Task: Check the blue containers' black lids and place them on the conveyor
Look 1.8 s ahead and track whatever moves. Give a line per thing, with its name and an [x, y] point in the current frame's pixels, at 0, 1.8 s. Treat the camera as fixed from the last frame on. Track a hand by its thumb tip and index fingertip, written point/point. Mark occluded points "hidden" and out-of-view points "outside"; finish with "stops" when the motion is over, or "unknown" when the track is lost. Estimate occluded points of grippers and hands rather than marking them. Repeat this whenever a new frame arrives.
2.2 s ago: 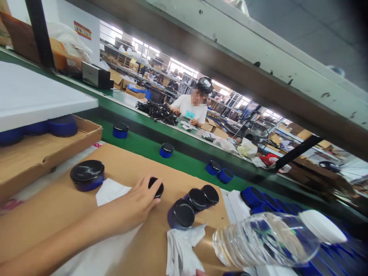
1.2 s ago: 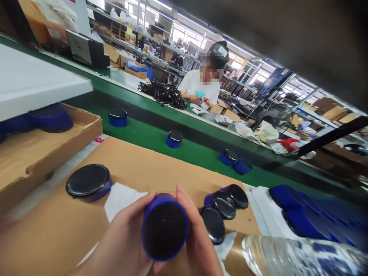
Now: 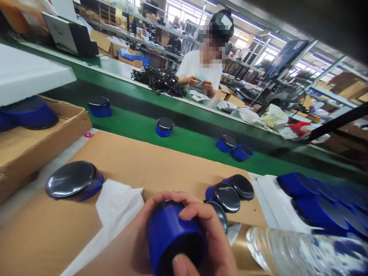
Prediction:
left hand: [179, 270]/[176, 204] [178, 248]/[182, 209]
right hand: [179, 252]/[181, 219] outside/[189, 198]

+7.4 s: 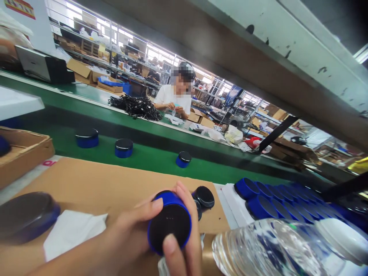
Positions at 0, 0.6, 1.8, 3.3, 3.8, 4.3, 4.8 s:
blue container with black lid: [169, 223] [172, 230] [178, 233] [171, 228] [172, 223] [173, 224] [181, 227]
left hand: [163, 201]/[176, 202] [162, 275]/[192, 203] [124, 154]/[128, 163] [169, 242]/[190, 203] [162, 242]/[189, 199] [157, 244]/[188, 202] outside/[189, 200]
right hand: [170, 233]/[181, 194] [198, 237]/[177, 200] [200, 233]/[182, 201] [217, 212]/[181, 195] [192, 234]/[192, 188] [178, 235]/[184, 191] [193, 211]/[193, 189]

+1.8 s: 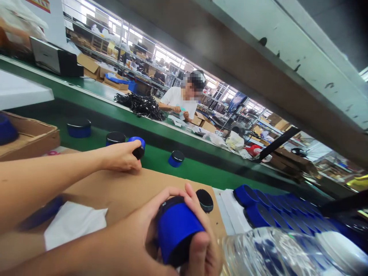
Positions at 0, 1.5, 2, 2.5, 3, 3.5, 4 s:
blue container with black lid: [178, 231] [175, 224] [176, 220] [177, 221] [182, 225] [180, 224] [177, 211]
left hand: [128, 149]/[131, 159] [175, 237]/[194, 201] [168, 236]/[192, 198] [164, 237]/[191, 201] outside/[191, 200] [186, 260]/[193, 197] [169, 218]/[187, 197]
right hand: [203, 232]/[186, 200] [219, 214]/[184, 194] [194, 232]/[196, 188] [180, 232]/[186, 190] [193, 211]/[194, 189] [202, 239]/[188, 206] [171, 213]/[194, 191]

